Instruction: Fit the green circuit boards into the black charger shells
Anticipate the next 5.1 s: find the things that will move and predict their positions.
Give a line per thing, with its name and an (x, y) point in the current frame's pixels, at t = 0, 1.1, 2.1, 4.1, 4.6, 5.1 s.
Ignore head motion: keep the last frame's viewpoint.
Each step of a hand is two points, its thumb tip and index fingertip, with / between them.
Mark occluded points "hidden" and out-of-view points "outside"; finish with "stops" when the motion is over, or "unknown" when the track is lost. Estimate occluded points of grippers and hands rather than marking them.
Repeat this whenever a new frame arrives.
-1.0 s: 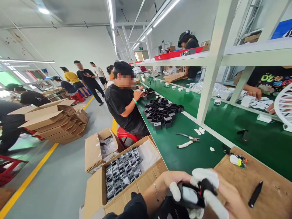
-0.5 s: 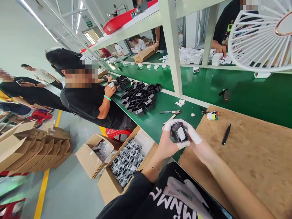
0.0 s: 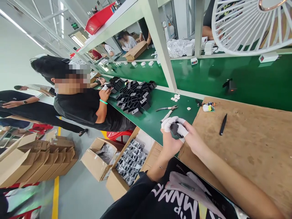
black charger shell with board: (176, 130) (176, 124) (176, 123) hidden hidden hidden
black charger shell: hidden hidden hidden (180, 98) (191, 107) (189, 109)
left hand: (184, 133)/(176, 120) (181, 129)/(172, 117) (179, 129)/(174, 111) (178, 98)/(177, 97) (189, 102)/(189, 102) (184, 104)/(189, 103)
right hand: (175, 123)/(170, 118) (178, 123)/(176, 112) (182, 129)/(176, 114) unknown

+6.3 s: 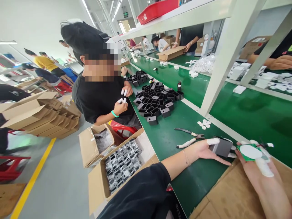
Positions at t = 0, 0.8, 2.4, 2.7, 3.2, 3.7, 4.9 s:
black charger shell: (222, 147) (216, 146) (222, 151) (217, 147) (217, 147) (223, 153) (217, 139)
green circuit board with black cap: hidden (238, 150) (238, 152) (235, 153) (254, 152) (260, 155) (247, 157)
left hand: (221, 140)/(233, 145) (213, 137)/(223, 141) (218, 140)/(235, 150) (214, 134)/(229, 144) (213, 138)/(230, 144) (223, 148)/(234, 146) (216, 135)/(221, 133)

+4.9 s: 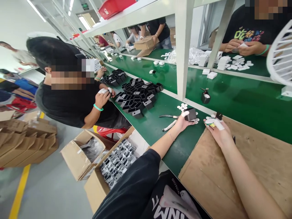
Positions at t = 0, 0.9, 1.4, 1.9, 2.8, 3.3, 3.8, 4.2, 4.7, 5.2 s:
black charger shell: (190, 115) (199, 122) (199, 123) (198, 124) (201, 120) (203, 118) (199, 119) (185, 137) (182, 138) (185, 142)
green circuit board with black cap: (211, 122) (210, 124) (209, 125) (208, 124) (211, 120) (212, 118) (198, 120) (182, 137) (182, 138) hidden
left hand: (189, 112)/(193, 110) (200, 93)/(214, 103) unknown

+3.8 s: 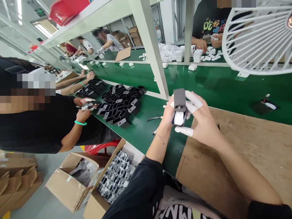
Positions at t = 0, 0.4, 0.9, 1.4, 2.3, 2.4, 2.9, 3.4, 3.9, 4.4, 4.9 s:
black charger shell: (179, 117) (175, 136) (173, 137) (177, 140) (176, 139) (176, 140) (176, 139) (167, 139) (156, 134) (161, 138) (161, 141)
green circuit board with black cap: (179, 119) (173, 136) (173, 137) hidden hidden hidden hidden hidden hidden hidden hidden
right hand: (176, 126)/(179, 100) (172, 141)/(174, 127) (170, 142)/(176, 132) (176, 143)/(178, 134) (177, 141)/(178, 135) (177, 141)/(178, 134) (179, 140)/(178, 136) (177, 141)/(176, 134) (177, 140)/(174, 135) (187, 130)/(183, 129) (227, 96)/(230, 90)

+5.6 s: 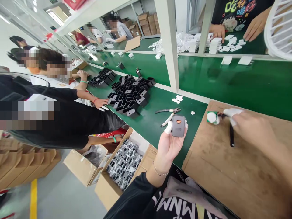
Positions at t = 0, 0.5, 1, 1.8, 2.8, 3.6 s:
black charger shell: (178, 126) (187, 140) (195, 171) (189, 156) (188, 155) (193, 151)
green circuit board with black cap: hidden hidden (198, 173) (195, 156) (194, 151) (195, 149)
green circuit board with black cap: (213, 118) (224, 132) stops
left hand: (171, 120)/(179, 119) (185, 148)/(173, 129) (203, 192)/(201, 153) (194, 163)/(191, 144) (201, 167)/(190, 144) (200, 163)/(191, 141)
right hand: (233, 120)/(231, 120) (184, 148)/(187, 124) (203, 164)/(192, 151) (201, 157)/(197, 158) (191, 148)/(184, 143) (192, 148)/(188, 136)

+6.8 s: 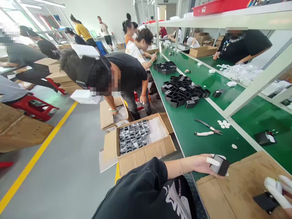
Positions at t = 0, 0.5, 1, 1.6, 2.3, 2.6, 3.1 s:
green circuit board with black cap: hidden hidden (284, 204) (279, 171) (280, 176) (289, 181) (277, 176)
black charger shell: (219, 165) (236, 172) (246, 182) (244, 160) (231, 172) (230, 164) (237, 175)
left hand: (218, 165)/(226, 163) (237, 179)/(255, 178) (246, 189)/(261, 188) (248, 151)/(252, 156) (242, 197)/(243, 171) (241, 184)/(240, 163) (236, 166)/(250, 175)

